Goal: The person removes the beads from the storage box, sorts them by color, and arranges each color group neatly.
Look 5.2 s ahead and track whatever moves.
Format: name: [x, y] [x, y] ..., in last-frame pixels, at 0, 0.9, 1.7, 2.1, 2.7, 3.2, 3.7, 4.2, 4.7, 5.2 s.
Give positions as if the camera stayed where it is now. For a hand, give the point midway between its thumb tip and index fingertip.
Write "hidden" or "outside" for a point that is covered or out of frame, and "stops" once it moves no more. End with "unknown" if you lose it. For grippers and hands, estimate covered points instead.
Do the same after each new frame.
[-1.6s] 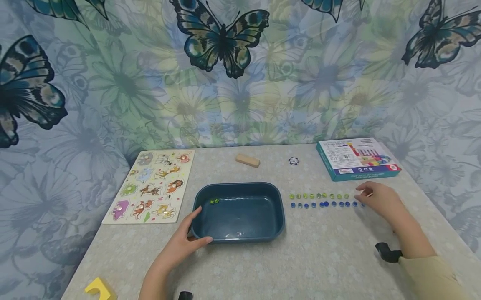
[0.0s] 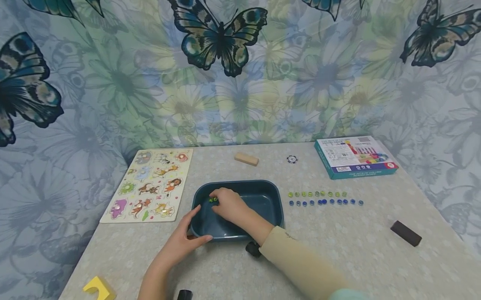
green glass bead: [215, 199] [214, 206] [252, 192] [321, 183] [350, 193] stops
right hand: [205, 202] [207, 208] [245, 193] [313, 184] [342, 195] [342, 196] [316, 176] [239, 175] [206, 195] [201, 204]

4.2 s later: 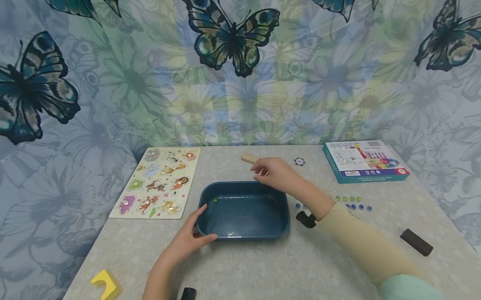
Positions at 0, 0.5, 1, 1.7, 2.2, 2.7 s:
green glass bead: [216, 200] [216, 200] [216, 201] [217, 202] [244, 180] [319, 167]
right hand: [247, 175] [213, 194] [208, 203] [212, 204] [238, 182] [307, 169]

